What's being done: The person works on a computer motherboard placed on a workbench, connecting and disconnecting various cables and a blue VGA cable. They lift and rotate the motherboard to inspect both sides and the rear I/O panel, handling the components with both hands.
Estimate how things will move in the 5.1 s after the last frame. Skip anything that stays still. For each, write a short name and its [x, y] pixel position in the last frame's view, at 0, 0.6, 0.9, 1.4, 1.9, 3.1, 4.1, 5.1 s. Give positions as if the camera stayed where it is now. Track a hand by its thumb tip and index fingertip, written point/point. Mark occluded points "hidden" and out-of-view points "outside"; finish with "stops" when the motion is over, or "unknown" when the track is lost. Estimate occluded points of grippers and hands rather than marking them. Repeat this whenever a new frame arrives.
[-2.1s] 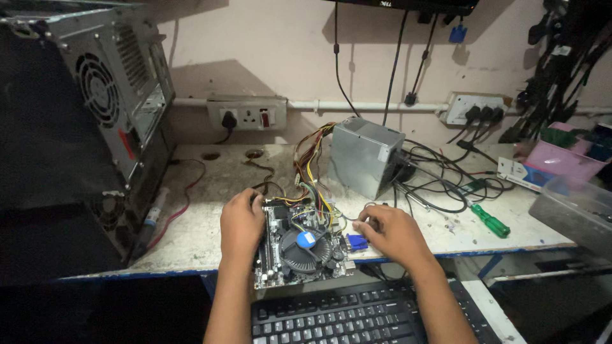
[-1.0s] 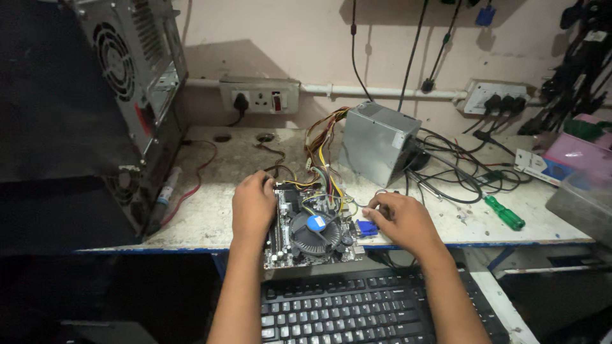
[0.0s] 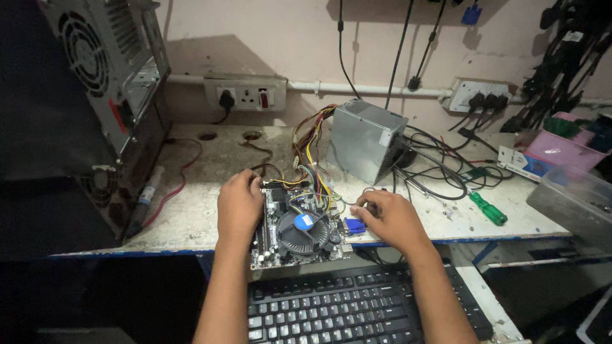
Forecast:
thin dark metal tool: [371, 209] [372, 209] [373, 208] [374, 209] [366, 215] [369, 226] [368, 210] [367, 212]
right hand: [354, 211]/[360, 209] [355, 211]/[360, 209] [355, 211]/[362, 210] [354, 211]/[362, 209] [351, 235]/[350, 212] [350, 239]/[345, 226] [350, 208]/[349, 206] [349, 209]/[349, 208]

